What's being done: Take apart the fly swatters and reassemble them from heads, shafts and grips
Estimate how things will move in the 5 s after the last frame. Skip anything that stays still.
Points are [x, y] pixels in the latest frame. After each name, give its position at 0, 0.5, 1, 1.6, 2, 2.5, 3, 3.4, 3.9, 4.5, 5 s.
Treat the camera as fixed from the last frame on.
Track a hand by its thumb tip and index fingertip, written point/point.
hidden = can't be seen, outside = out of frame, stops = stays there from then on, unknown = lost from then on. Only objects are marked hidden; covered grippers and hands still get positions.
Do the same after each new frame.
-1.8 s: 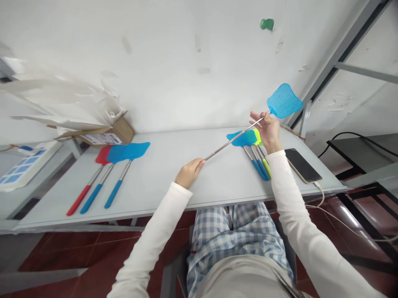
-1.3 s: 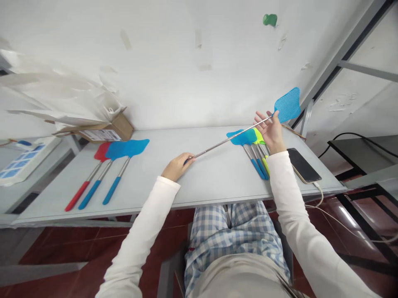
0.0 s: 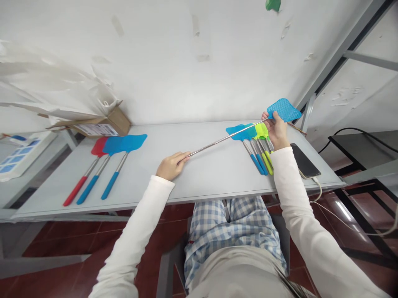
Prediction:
blue telescopic fly swatter: [236, 133] [227, 135] [227, 134] [236, 120] [219, 140] [219, 139] [223, 137] [224, 137] [229, 133] stops
left hand: [187, 158]/[190, 154] [212, 149]/[214, 146] [212, 147]/[213, 144] [183, 160]/[186, 157] [188, 160]/[190, 157] [188, 159]/[191, 156] [191, 158]/[193, 155] [194, 157]/[196, 154] [208, 151]/[210, 148] [215, 149]/[216, 146] [218, 153]/[217, 145]
right hand: [276, 109]/[272, 112] [231, 124]/[227, 128] [228, 127]/[228, 127] [274, 109]/[275, 105] [237, 124]/[233, 123] [238, 123]/[231, 122] [238, 122]/[231, 122] [236, 127]/[229, 128] [232, 125]/[224, 132] [232, 126]/[223, 134] [232, 121]/[224, 124]

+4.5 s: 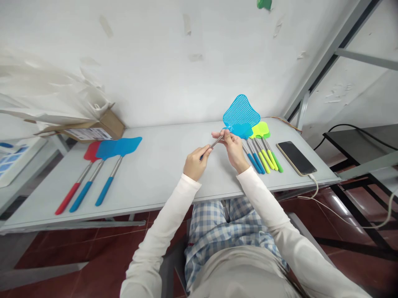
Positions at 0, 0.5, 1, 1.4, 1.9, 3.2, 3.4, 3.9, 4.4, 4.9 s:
blue telescopic fly swatter: [225, 133] [224, 132] [232, 142] [235, 147] [220, 140] [219, 132] [220, 131] [218, 133] [222, 133] [231, 151]
left hand: [211, 150]/[212, 147] [215, 154]/[213, 146] [220, 168]/[224, 168] [212, 172]/[217, 173] [222, 157]/[218, 145] [188, 161]/[191, 158] [186, 161]/[189, 157] [208, 144]/[212, 141] [221, 158]/[215, 142] [208, 160]/[211, 156]
right hand: [227, 127]/[219, 135] [227, 122]/[219, 125] unknown

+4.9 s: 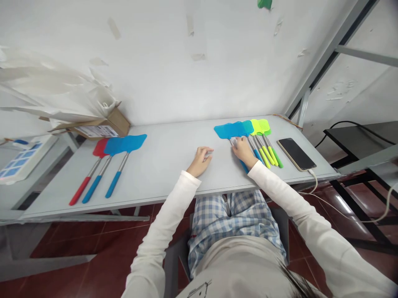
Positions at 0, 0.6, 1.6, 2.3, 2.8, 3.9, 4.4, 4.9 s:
blue telescopic fly swatter: [233, 146] [249, 140] [241, 139] stops
blue telescopic fly swatter: [124, 161] [124, 161] [131, 160] [226, 133] [213, 126] [214, 124] [216, 123] [213, 126]
left hand: [210, 156]/[213, 152] [194, 162]/[198, 159] [132, 168]/[130, 167] [216, 143]/[217, 143] [208, 134]/[206, 134] [186, 133]/[185, 135] [178, 134]/[176, 136] unknown
right hand: [234, 146]/[234, 142] [250, 142]/[252, 139] [244, 149]/[246, 141] [226, 126]/[222, 124] [219, 121]/[218, 123] [248, 112]/[246, 113] [262, 109]/[254, 109] [233, 114]/[231, 119]

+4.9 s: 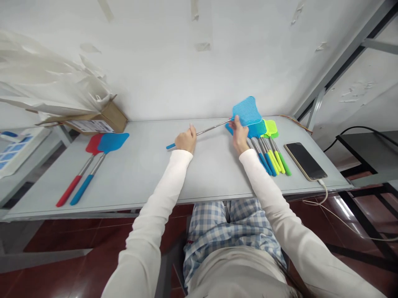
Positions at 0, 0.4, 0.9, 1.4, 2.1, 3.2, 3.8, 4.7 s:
blue telescopic fly swatter: [216, 127] [207, 131] [215, 132] [216, 126] [214, 128] [211, 119] [231, 143] [246, 147]
right hand: [239, 114]/[236, 119] [216, 125]/[212, 127] [218, 123]/[217, 128] [243, 112]/[240, 117] [263, 115]/[259, 115] [224, 118]/[223, 117] [254, 151]/[253, 150] [269, 152]/[273, 148]

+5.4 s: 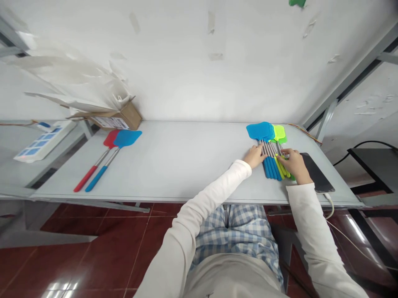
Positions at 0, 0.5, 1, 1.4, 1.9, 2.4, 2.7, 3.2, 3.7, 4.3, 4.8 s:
blue telescopic fly swatter: [262, 149] [253, 149] stops
blue telescopic fly swatter: [113, 156] [113, 156] [140, 154] [213, 135] [226, 135] [223, 132] [223, 131] [224, 131] [223, 135] [223, 135] [226, 136]
left hand: [267, 156]/[264, 143] [195, 149]/[198, 142] [149, 157]/[148, 153] [208, 141]/[209, 136] [222, 140]/[218, 140] [202, 137]/[199, 138] [196, 137]/[194, 139] [197, 138]/[193, 140] [212, 141]/[210, 142] [218, 141]/[214, 142] [221, 141]/[215, 141]
right hand: [277, 157]/[280, 152] [268, 154]/[263, 152] [243, 154]/[240, 155] [238, 143]/[234, 141] [235, 127]/[232, 131] [250, 122]/[247, 124] [255, 120]/[251, 122] [259, 122]/[261, 121] [233, 130]/[234, 131] [230, 129]/[227, 130] [233, 128]/[231, 130]

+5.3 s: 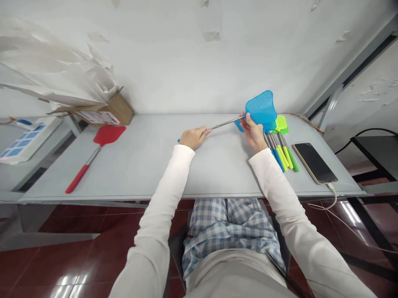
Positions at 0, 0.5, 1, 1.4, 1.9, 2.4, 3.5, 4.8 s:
blue telescopic fly swatter: [229, 122] [234, 118] [228, 119] [222, 121] [230, 125] [219, 135] [214, 126] [250, 141]
red telescopic fly swatter: [95, 155] [95, 155] [95, 155] [95, 155] [95, 155] [95, 155] [95, 155] [135, 149]
left hand: [209, 131]/[204, 135] [188, 131]/[181, 138] [179, 135]/[172, 140] [171, 138]/[166, 142] [182, 142]/[178, 143] [212, 141]/[208, 143] [219, 135]/[224, 135] [137, 152]/[135, 152]
right hand: [246, 111]/[244, 113] [278, 101]/[276, 102] [273, 99]/[274, 101] [276, 100]/[275, 102] [297, 103]/[295, 98] [239, 120]/[233, 118] [222, 155]/[223, 154] [244, 157]/[245, 157]

